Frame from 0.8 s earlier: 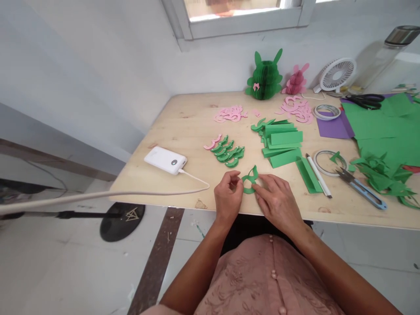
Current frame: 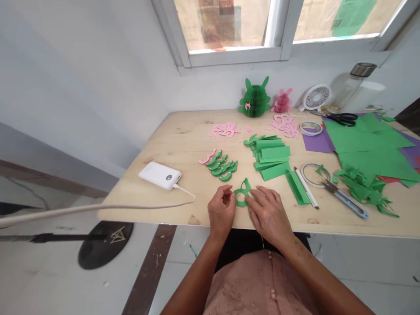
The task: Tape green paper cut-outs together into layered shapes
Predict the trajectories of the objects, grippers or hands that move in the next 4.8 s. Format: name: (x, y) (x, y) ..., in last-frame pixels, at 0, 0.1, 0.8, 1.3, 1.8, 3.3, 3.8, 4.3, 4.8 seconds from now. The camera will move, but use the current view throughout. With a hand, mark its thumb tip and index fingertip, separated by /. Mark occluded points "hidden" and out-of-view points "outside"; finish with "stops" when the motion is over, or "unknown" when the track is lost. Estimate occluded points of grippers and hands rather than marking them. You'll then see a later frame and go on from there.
green looped paper cut-out: (241, 192) (241, 193) (242, 191) (243, 193) (242, 183) (249, 159) stops
small green paper scrap: (320, 170) (320, 170) (320, 170) (319, 169) (361, 173) hidden hidden hidden hidden
stack of green paper rectangles: (271, 157) (271, 157) (271, 157) (271, 157) (271, 157) (271, 154) (268, 143) (269, 139) (269, 139)
left hand: (232, 196)/(232, 188) (232, 196)/(232, 188) (236, 195)/(234, 187) (238, 195)/(234, 186) (237, 188)/(234, 180) (247, 167)/(247, 163) (244, 169)/(247, 165) (243, 169)/(246, 166) (246, 170)/(248, 165)
right hand: (251, 208)/(244, 200) (251, 208)/(244, 200) (283, 203)/(276, 185) (320, 165)/(318, 169) (358, 172)/(358, 169) (271, 182)/(268, 183) (270, 160)/(265, 159) (276, 154)/(270, 151) (297, 196)/(295, 186)

